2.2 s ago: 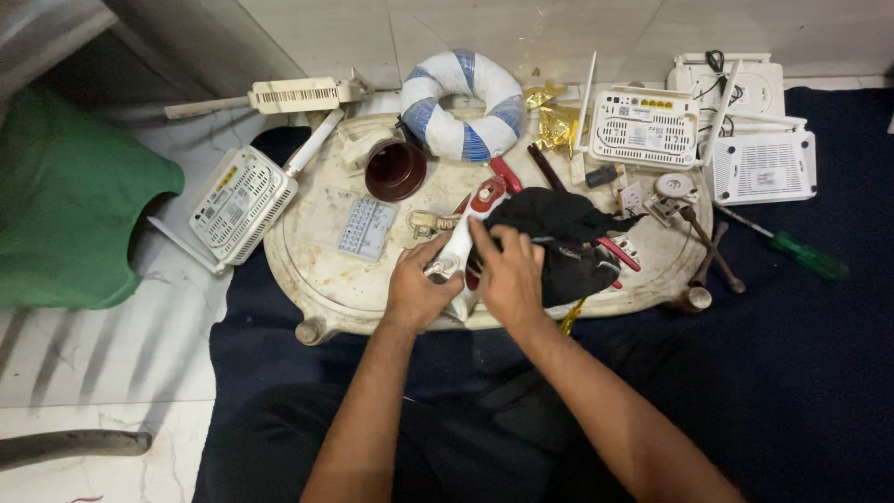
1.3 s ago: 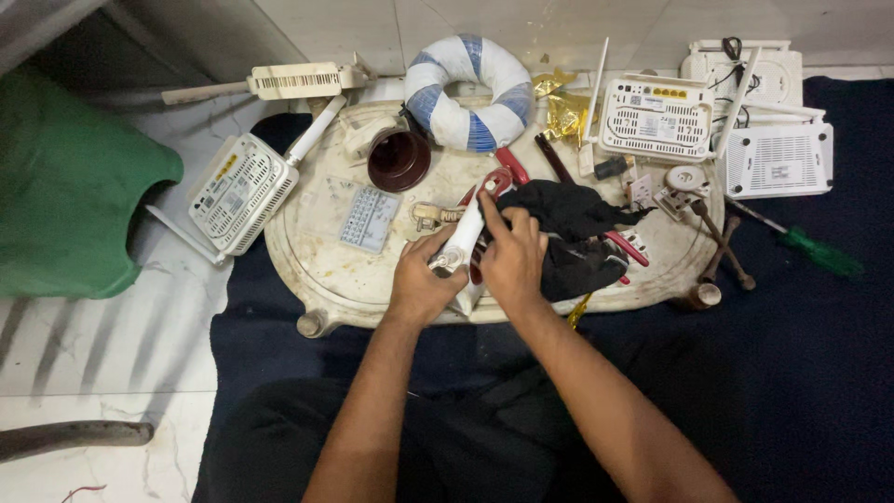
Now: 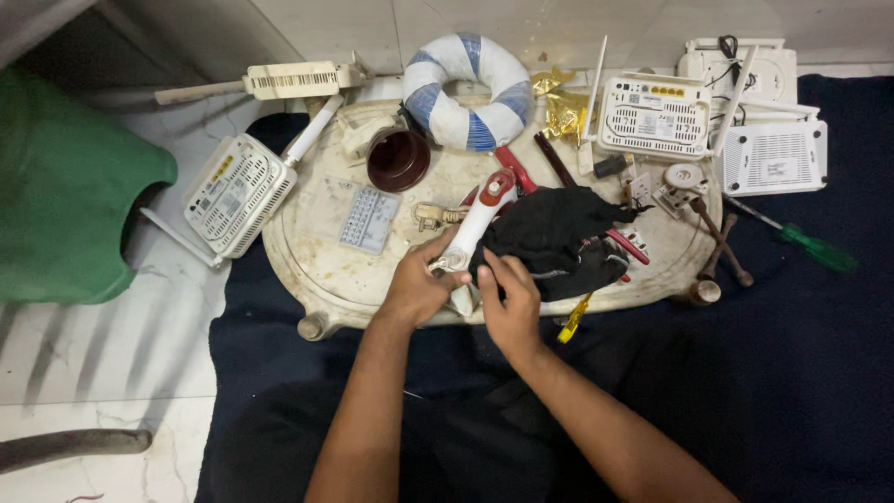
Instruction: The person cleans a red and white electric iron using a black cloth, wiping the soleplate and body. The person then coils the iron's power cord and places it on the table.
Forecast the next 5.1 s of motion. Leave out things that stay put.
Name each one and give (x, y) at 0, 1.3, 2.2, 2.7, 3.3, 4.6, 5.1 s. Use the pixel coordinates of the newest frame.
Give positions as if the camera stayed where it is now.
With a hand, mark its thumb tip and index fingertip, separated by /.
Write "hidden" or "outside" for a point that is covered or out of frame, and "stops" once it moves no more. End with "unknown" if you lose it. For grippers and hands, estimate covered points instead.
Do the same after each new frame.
right hand: (483, 268)/(486, 250) (482, 236)/(490, 222) (483, 276)/(466, 252) (470, 266)/(466, 246) (464, 265)/(467, 247) (488, 235)/(486, 219) (490, 214)/(494, 200)

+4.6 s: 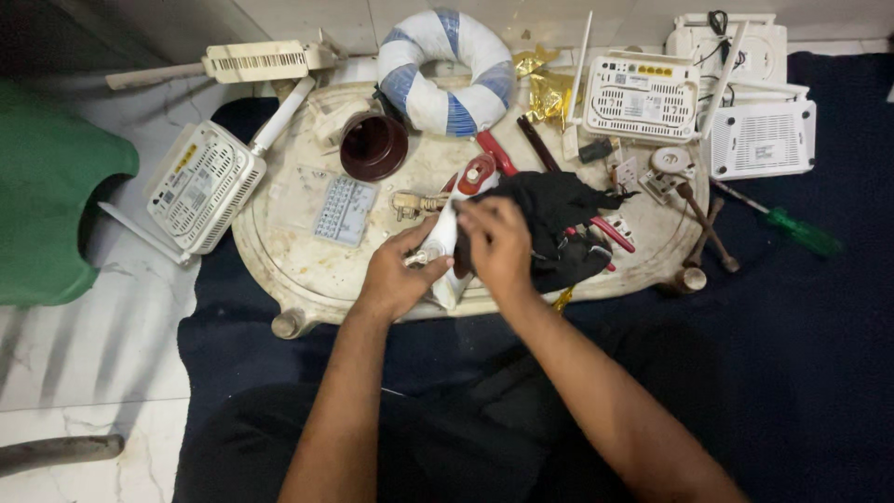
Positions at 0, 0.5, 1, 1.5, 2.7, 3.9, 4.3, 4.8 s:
red and white electric iron: (451, 231) (451, 231) (451, 231) (446, 232) (456, 220) (468, 217) stops
black cloth: (548, 226) (549, 228) (551, 225) (547, 227) (642, 205) stops
small green-handled screwdriver: hidden hidden hidden hidden hidden (409, 214) (360, 221) (364, 236)
left hand: (452, 265)/(438, 217) (449, 267)/(438, 216) (448, 266)/(438, 216) (449, 264)/(435, 216) (452, 256)/(435, 219) (312, 190)/(319, 182) (330, 222)/(323, 213) (335, 217)/(330, 210)
right hand: (467, 220)/(463, 203) (468, 197)/(472, 183) (462, 191)/(465, 180) (450, 192)/(454, 184) (527, 269)/(520, 256) (413, 207)/(412, 192) (351, 210)/(352, 196) (365, 222)/(360, 215)

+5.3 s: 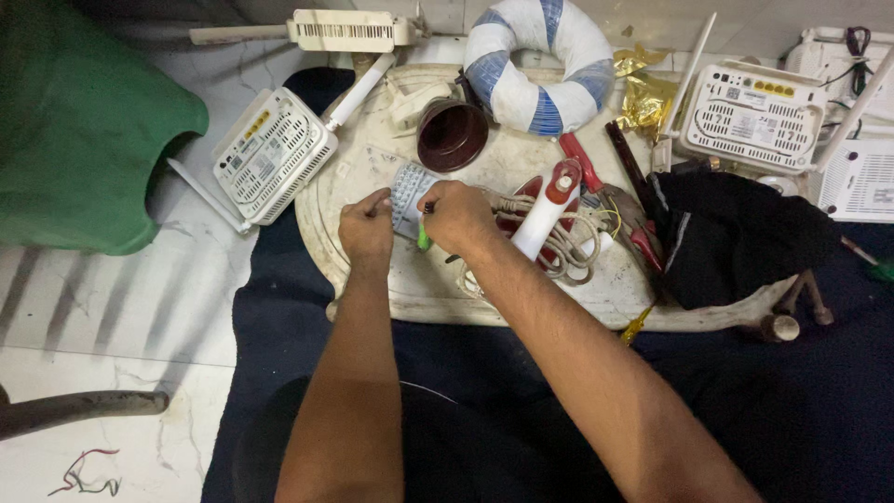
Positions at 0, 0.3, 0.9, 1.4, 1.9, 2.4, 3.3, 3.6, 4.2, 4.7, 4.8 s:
clear plastic screwdriver bit case: (408, 196) (400, 198) (399, 229) (410, 233) (418, 233) (416, 233) (411, 232) (412, 233) stops
small green-handled screwdriver: (423, 229) (428, 231) (441, 227) (445, 212) (447, 210) (442, 205) (436, 215) (438, 216) (446, 198) stops
left hand: (388, 204)/(386, 193) (364, 209)/(353, 197) (358, 214)/(351, 191) (396, 201)/(395, 188) (416, 199)/(405, 178) (404, 199)/(404, 187) (412, 182)/(413, 172) (403, 199)/(396, 185) (414, 191)/(408, 183) (411, 199)/(401, 199) (419, 203)/(404, 201)
right hand: (426, 218)/(422, 209) (429, 213)/(426, 205) (441, 202)/(447, 200) (455, 198)/(456, 187) (452, 204)/(448, 195) (444, 203)/(439, 191) (437, 201)/(437, 193) (441, 197)/(439, 192) (455, 183)/(454, 172) (451, 192)/(447, 183) (451, 192)/(446, 182)

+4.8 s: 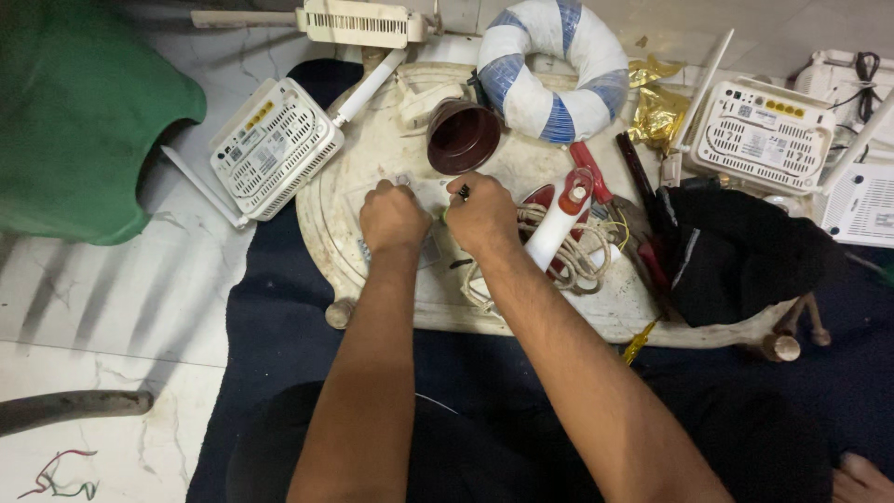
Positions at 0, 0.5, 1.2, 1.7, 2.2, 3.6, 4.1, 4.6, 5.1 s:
clear plastic screwdriver bit case: (423, 242) (420, 239) (421, 238) (395, 240) (395, 238) (404, 232) (403, 240) (411, 243) (412, 239)
small green-handled screwdriver: (453, 207) (454, 203) (455, 199) (452, 196) (455, 194) (457, 185) (473, 195) (471, 208) (464, 205)
left hand: (422, 206)/(406, 203) (404, 193)/(398, 182) (399, 185)/(398, 174) (413, 187)/(416, 183) (424, 183)/(420, 176) (371, 197)/(373, 160) (428, 292)/(399, 217) (401, 272)/(400, 226) (401, 282)/(399, 221)
right hand: (457, 197)/(452, 186) (456, 197)/(452, 188) (456, 198)/(452, 189) (451, 197)/(449, 188) (453, 199)/(448, 188) (465, 170)/(469, 165) (487, 175)/(491, 162) (473, 193)/(478, 181) (467, 191)/(472, 182)

